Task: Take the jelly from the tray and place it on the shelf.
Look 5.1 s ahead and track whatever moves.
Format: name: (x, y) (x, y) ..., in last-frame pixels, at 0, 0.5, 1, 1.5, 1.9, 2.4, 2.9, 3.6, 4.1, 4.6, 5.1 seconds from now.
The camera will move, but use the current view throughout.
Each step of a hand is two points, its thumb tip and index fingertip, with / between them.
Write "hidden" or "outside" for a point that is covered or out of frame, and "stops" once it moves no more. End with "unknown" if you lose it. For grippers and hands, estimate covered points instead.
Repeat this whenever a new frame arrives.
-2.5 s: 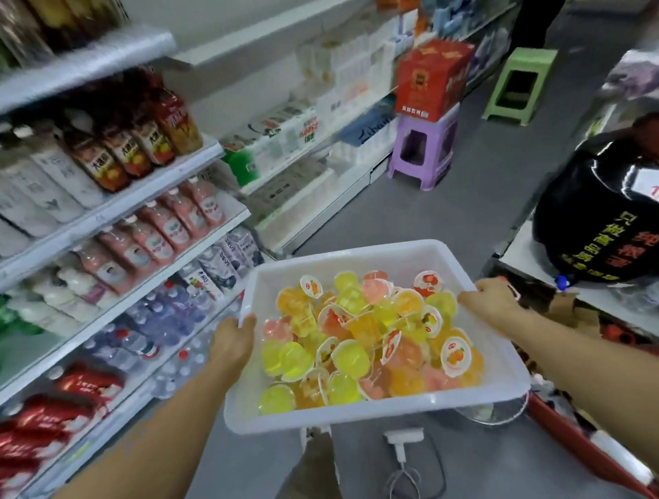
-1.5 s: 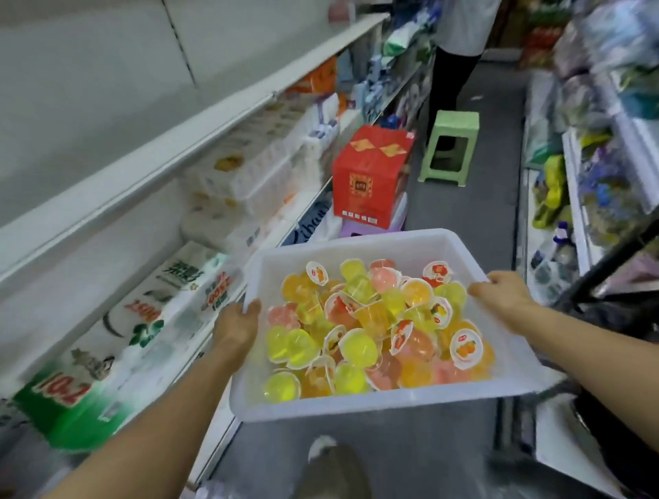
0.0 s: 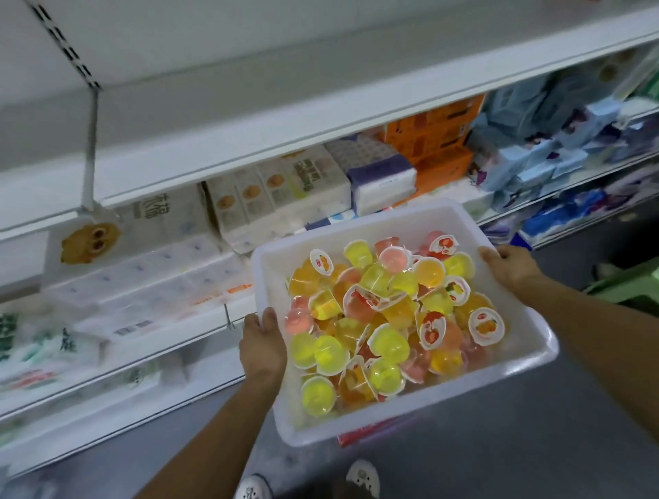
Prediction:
yellow jelly cup: hidden hidden hidden (190, 328) outside outside outside outside stops
pink jelly cup: hidden hidden hidden (285, 334) outside outside outside outside outside hidden hidden
left hand: (262, 309)/(267, 325) (301, 325)/(295, 307) (300, 353)/(310, 318) (194, 326)/(187, 304) outside outside outside outside outside outside outside
right hand: (484, 246)/(488, 260) (436, 278)/(444, 248) (424, 343)/(418, 305) (268, 321)/(285, 300) outside outside outside outside outside outside outside

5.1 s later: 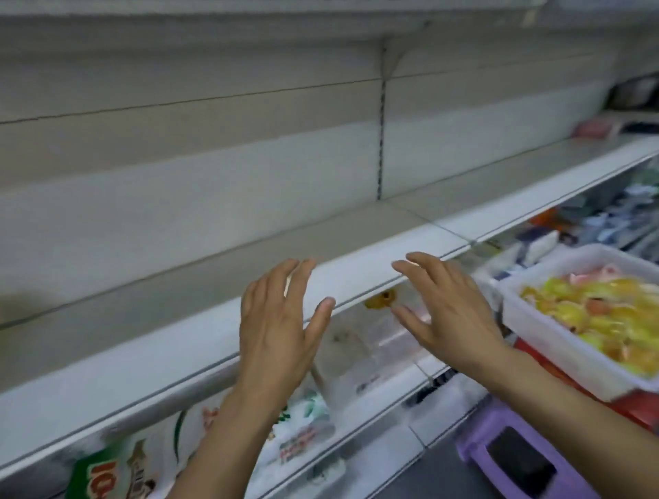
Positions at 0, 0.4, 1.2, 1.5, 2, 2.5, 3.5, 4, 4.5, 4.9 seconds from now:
orange jelly cup: hidden hidden hidden hidden (572, 284) (506, 318) outside outside outside outside
yellow jelly cup: hidden hidden hidden hidden outside (573, 313) (124, 354) (18, 396) outside outside
left hand: (327, 297)/(311, 265) (583, 325)/(557, 294) (553, 290)/(564, 292) (547, 300)/(571, 303) (582, 299)/(579, 279) (525, 332)/(508, 310) (1, 386)/outside outside outside outside
right hand: (395, 307)/(396, 268) (646, 349)/(639, 325) (638, 333)/(634, 313) (625, 339)/(625, 308) (642, 317)/(655, 303) (568, 318)/(563, 294) (107, 368)/(115, 327) outside outside outside

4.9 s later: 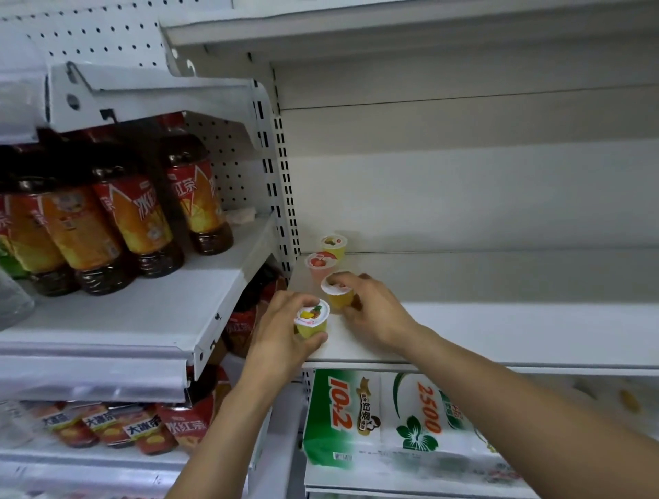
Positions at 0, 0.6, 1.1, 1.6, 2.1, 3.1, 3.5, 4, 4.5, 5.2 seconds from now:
yellow jelly cup: (311, 319) hidden hidden hidden hidden hidden hidden (279, 322) stops
yellow jelly cup: hidden hidden hidden hidden hidden outside outside (622, 309) (376, 263) (376, 249)
orange jelly cup: hidden hidden hidden hidden hidden outside outside (584, 302) (383, 249) (368, 245)
left hand: (325, 335)/(319, 304) (358, 316)/(333, 272) outside outside outside outside outside (572, 319)/(545, 295) (379, 284)/(356, 250) (385, 264)/(354, 249)
right hand: (342, 310)/(326, 280) (386, 307)/(380, 267) outside outside outside outside outside (582, 313)/(582, 290) (379, 256)/(382, 246) (414, 258)/(421, 221)

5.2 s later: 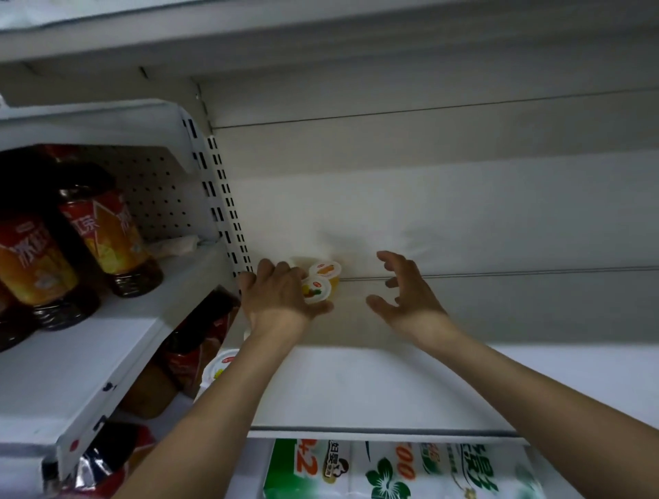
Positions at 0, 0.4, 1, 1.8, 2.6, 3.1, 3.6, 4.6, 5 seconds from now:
pink jelly cup: hidden hidden hidden hidden outside outside outside (266, 375) (292, 369)
yellow jelly cup: hidden hidden hidden hidden outside outside outside (315, 336) (310, 339)
left hand: (335, 302)/(303, 283) (328, 304)/(295, 286) outside/(648, 354) outside outside outside outside (294, 390)/(255, 345) (311, 395)/(271, 362)
right hand: (367, 295)/(376, 251) (402, 309)/(403, 267) outside outside outside outside outside (303, 353)/(309, 321) (363, 358)/(352, 313)

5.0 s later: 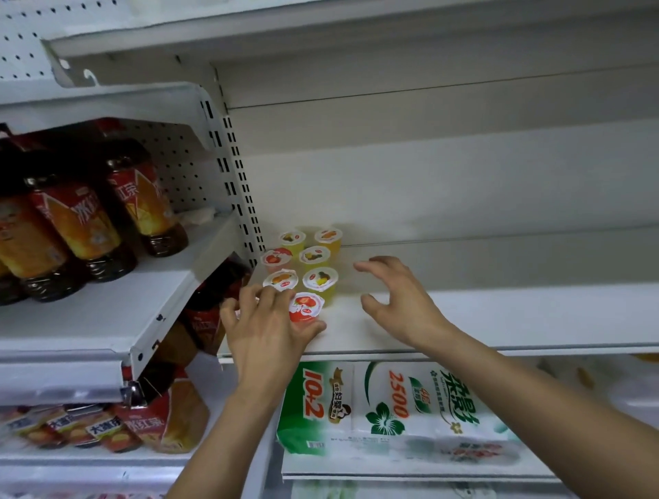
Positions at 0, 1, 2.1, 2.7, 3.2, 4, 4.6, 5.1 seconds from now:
pink jelly cup: (305, 309) hidden hidden hidden hidden hidden (303, 327) (303, 327)
orange jelly cup: hidden hidden hidden outside outside (367, 272) (331, 233) (357, 250)
pink jelly cup: hidden hidden outside outside outside (411, 249) (361, 234) (363, 230)
left hand: (322, 328)/(287, 304) outside outside outside outside (392, 268)/(361, 246) (350, 241)/(332, 220) (373, 253)/(349, 237)
right hand: (363, 294)/(354, 260) outside outside outside outside (400, 252)/(403, 237) (355, 245)/(360, 229) (408, 246)/(413, 217)

